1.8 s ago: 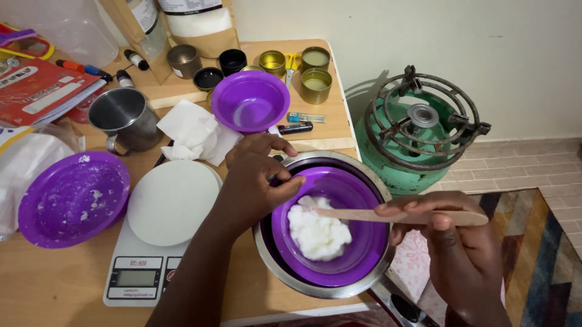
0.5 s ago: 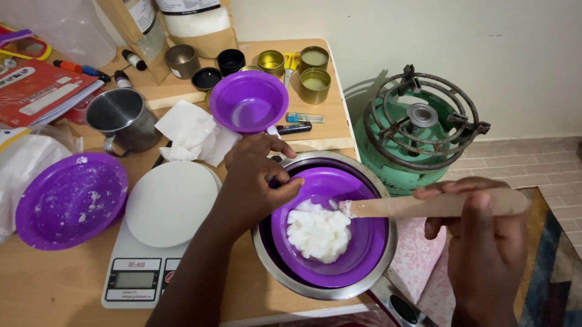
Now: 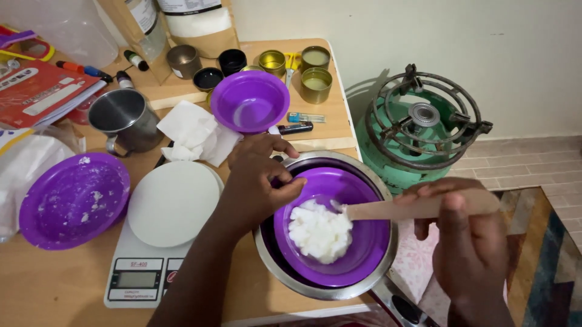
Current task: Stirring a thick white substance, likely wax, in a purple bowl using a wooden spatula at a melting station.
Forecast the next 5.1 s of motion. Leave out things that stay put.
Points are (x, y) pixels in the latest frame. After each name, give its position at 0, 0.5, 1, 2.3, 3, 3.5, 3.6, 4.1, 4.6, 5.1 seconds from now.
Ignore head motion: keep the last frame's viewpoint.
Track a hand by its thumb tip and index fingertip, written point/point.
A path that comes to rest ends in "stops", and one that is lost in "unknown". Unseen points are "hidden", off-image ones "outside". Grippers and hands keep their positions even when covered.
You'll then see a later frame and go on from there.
flat wooden spatula: (422, 207) (424, 194) (426, 227) (426, 211) (413, 189) (412, 188) (413, 187) (435, 208) (425, 220) (396, 228)
right hand: (454, 199)/(426, 197) (473, 175)/(444, 183) (444, 220)/(421, 205) (439, 202)/(435, 209) (447, 171)/(423, 173) (454, 170)/(437, 171) (457, 171)/(442, 171) (462, 200)/(439, 180) (455, 199)/(440, 185) (432, 210)/(430, 210)

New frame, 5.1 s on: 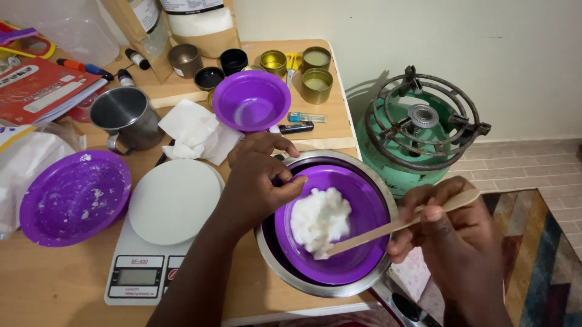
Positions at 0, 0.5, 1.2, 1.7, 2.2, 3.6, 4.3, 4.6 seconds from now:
flat wooden spatula: (397, 225) (384, 210) (427, 205) (445, 222) (426, 211) (429, 215) (426, 206) (429, 198)
right hand: (432, 207)/(430, 208) (417, 198)/(411, 178) (449, 203)/(465, 190) (460, 212)/(481, 209) (443, 203)/(422, 206) (456, 215)/(442, 204) (455, 195)/(445, 194) (465, 183)/(450, 183)

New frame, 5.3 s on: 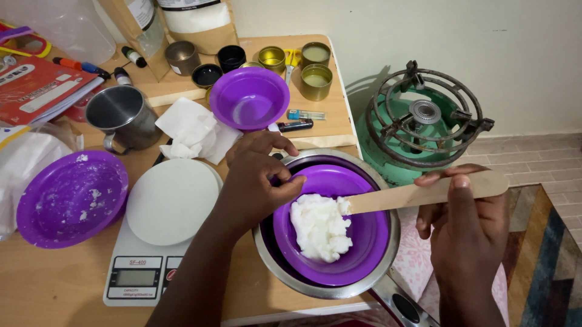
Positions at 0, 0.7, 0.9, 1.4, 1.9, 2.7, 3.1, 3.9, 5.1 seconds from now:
flat wooden spatula: (423, 193) (445, 198) (448, 198) (431, 200) (431, 195) (463, 213) (460, 217) (440, 203) (423, 188)
right hand: (462, 178)/(449, 178) (493, 181)/(480, 179) (489, 183)/(482, 182) (464, 178)/(448, 180) (472, 177)/(459, 177) (523, 194)/(511, 192) (499, 203)/(486, 205) (481, 186)/(472, 186) (461, 166)/(447, 168)

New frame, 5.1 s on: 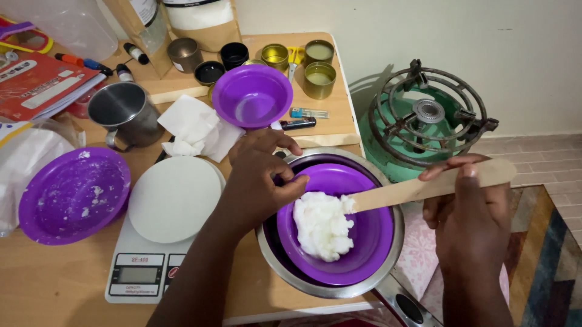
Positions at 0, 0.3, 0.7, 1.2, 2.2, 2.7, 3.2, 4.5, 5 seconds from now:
flat wooden spatula: (429, 187) (441, 186) (460, 192) (470, 208) (430, 232) (472, 217) (458, 224) (444, 246) (414, 241)
right hand: (468, 165)/(454, 167) (485, 164)/(471, 167) (520, 174)/(502, 174) (547, 188)/(528, 186) (466, 222)/(450, 216) (553, 217)/(531, 205) (520, 249)/(484, 226) (495, 266)/(458, 249) (462, 247)/(431, 241)

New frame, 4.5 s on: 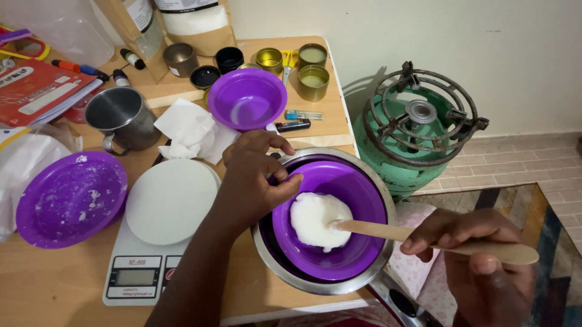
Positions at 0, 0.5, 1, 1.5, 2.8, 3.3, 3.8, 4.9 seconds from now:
flat wooden spatula: (433, 239) (404, 234) (425, 207) (433, 205) (426, 204) (447, 203) (446, 214) (394, 221)
right hand: (480, 255)/(446, 241) (449, 239)/(421, 234) (479, 204)/(445, 201) (488, 193)/(453, 195) (478, 192)/(448, 194) (502, 191)/(479, 194) (501, 194)/(467, 198) (440, 202)/(411, 206)

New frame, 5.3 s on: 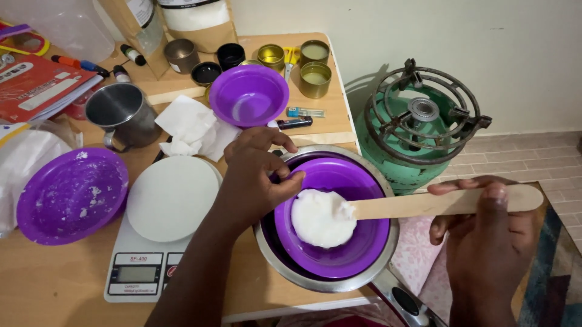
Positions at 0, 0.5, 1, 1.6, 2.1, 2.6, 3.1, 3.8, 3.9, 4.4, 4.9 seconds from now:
flat wooden spatula: (441, 203) (403, 219) (433, 201) (417, 204) (403, 199) (444, 204) (430, 194) (459, 200) (459, 205) (459, 211) (449, 198)
right hand: (494, 182)/(462, 188) (452, 198)/(426, 203) (487, 188)/(462, 192) (470, 190)/(450, 194) (453, 191)/(434, 187) (497, 201)/(469, 189) (459, 181)/(435, 178) (512, 184)/(487, 186) (514, 187)/(489, 190) (516, 200)/(492, 200) (496, 188)/(471, 187)

